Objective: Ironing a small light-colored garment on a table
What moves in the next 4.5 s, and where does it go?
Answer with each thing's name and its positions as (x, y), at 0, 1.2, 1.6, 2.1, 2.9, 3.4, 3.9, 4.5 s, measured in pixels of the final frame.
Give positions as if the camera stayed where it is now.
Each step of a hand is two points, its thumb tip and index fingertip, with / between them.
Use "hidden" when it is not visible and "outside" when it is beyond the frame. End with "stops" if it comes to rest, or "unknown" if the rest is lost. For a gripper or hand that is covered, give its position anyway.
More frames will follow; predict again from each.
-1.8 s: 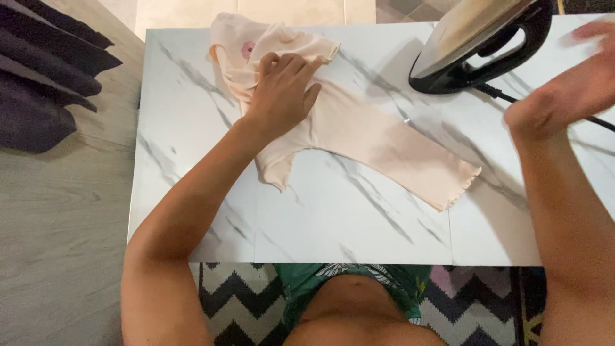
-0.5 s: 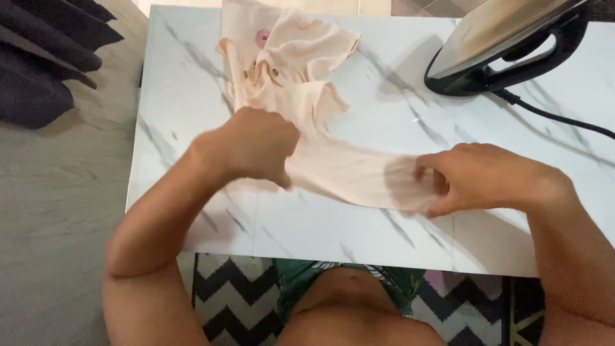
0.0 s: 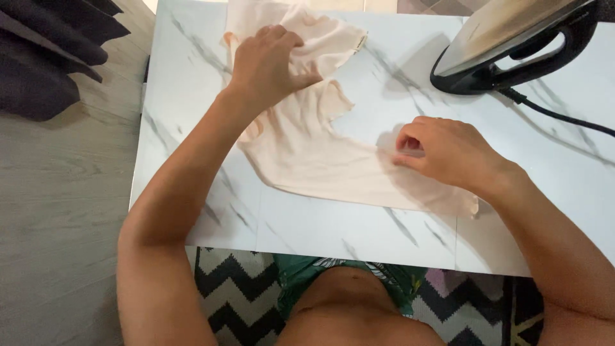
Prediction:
pale peach baby garment: (303, 135) (321, 141) (322, 138) (314, 127) (315, 132) (316, 134) (316, 132) (311, 133)
black and silver clothes iron: (512, 43) (512, 43) (514, 46) (431, 166) (401, 162) (394, 168) (434, 172) (408, 148)
left hand: (317, 73)/(296, 48) (351, 126)/(359, 97) (355, 106)/(363, 73) (345, 103)/(352, 69) (344, 115)/(341, 112) (345, 116)/(342, 110) (342, 109)/(339, 110) (342, 108)/(337, 108)
right hand: (398, 158)/(406, 152) (568, 39)/(588, 29) (541, 36)/(538, 27) (410, 179)/(439, 161) (378, 171)/(401, 144) (370, 184)/(399, 162) (422, 179)/(448, 164) (384, 146)/(419, 126)

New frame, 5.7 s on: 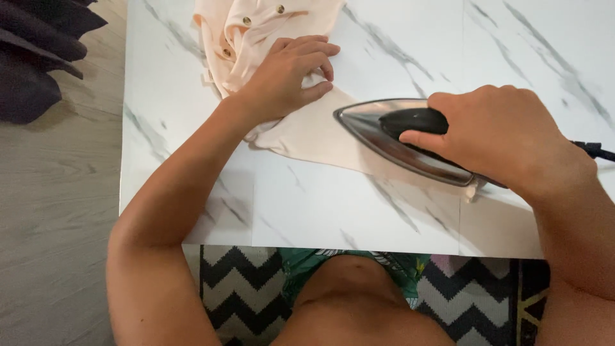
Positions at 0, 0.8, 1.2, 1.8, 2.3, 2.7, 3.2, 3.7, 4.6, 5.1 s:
black and silver clothes iron: (428, 136) (411, 123) (395, 136) (371, 147) (391, 137) (411, 146) (428, 154) (438, 148) (374, 145) (379, 141)
right hand: (406, 133)/(447, 131) (388, 118)/(431, 108) (378, 144)/(407, 123) (345, 161)/(376, 131) (366, 138)/(403, 122) (389, 149)/(416, 131) (417, 160)/(439, 150) (429, 151)/(454, 144) (347, 156)/(384, 134) (354, 149)/(382, 123)

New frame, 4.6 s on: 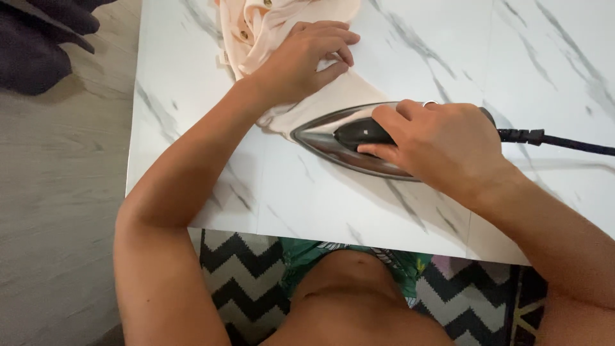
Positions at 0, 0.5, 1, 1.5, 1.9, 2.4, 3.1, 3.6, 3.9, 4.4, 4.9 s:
black and silver clothes iron: (389, 138) (394, 135) (424, 119) (448, 152) (458, 145) (425, 140) (398, 131) (415, 117) (423, 114) (422, 111) (428, 119)
right hand: (360, 149)/(400, 128) (368, 141)/(399, 117) (406, 108)/(449, 100) (442, 157)/(456, 148) (457, 146)/(451, 134) (415, 145)/(421, 128) (370, 139)/(412, 111) (392, 115)/(439, 97) (401, 105)/(452, 100) (404, 101)/(452, 95) (410, 110)/(459, 108)

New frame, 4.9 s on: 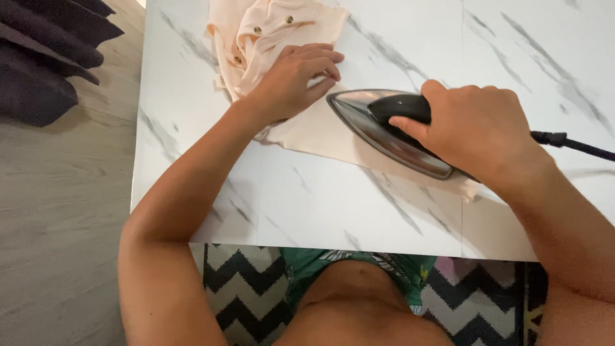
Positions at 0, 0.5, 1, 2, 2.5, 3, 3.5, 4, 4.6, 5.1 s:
black and silver clothes iron: (415, 127) (424, 135) (394, 140) (424, 153) (396, 146) (408, 137) (419, 122) (396, 139) (395, 140) (403, 147)
right hand: (397, 119)/(444, 115) (408, 136)/(451, 124) (369, 143)/(406, 125) (403, 165)/(417, 149) (365, 149)/(406, 131) (382, 144)/(416, 123) (396, 119)/(442, 105) (371, 144)/(409, 121) (371, 148)/(410, 125) (378, 163)/(404, 141)

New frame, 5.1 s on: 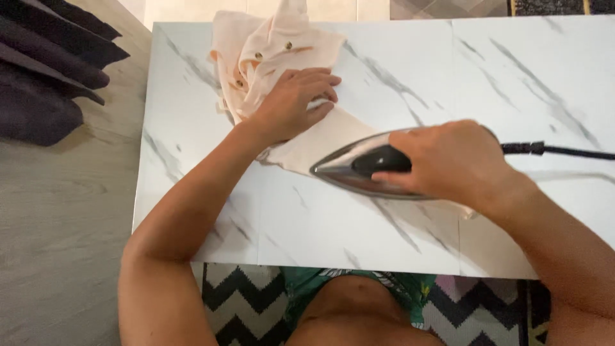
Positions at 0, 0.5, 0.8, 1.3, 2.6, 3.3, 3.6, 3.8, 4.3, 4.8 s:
black and silver clothes iron: (402, 163) (411, 142) (402, 161) (404, 156) (397, 151) (371, 169) (374, 169) (391, 152) (418, 157) (429, 169)
right hand: (377, 179)/(403, 157) (386, 141)/(425, 122) (380, 173)/(409, 151) (383, 167)/(408, 144) (376, 155)/(412, 136) (345, 180)/(378, 157) (348, 177)/(379, 154) (364, 151)/(405, 139) (399, 161)/(433, 152) (411, 175)/(439, 167)

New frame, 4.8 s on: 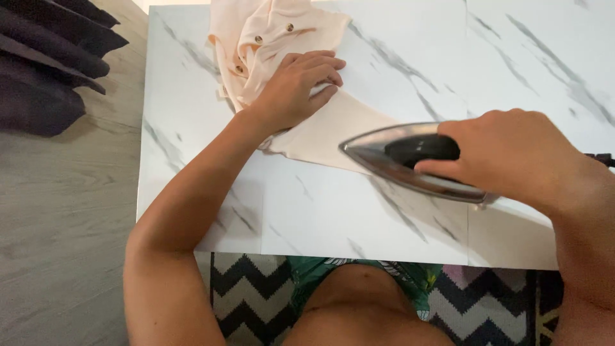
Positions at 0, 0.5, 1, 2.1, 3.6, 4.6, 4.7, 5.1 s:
black and silver clothes iron: (437, 159) (391, 141) (423, 131) (403, 159) (409, 142) (388, 169) (391, 163) (411, 143)
right hand: (418, 166)/(448, 157) (363, 145)/(395, 122) (406, 123)/(458, 120) (378, 169)/(411, 150) (388, 135)/(422, 117) (365, 186)/(392, 163) (368, 177)/(399, 154) (388, 141)/(427, 123)

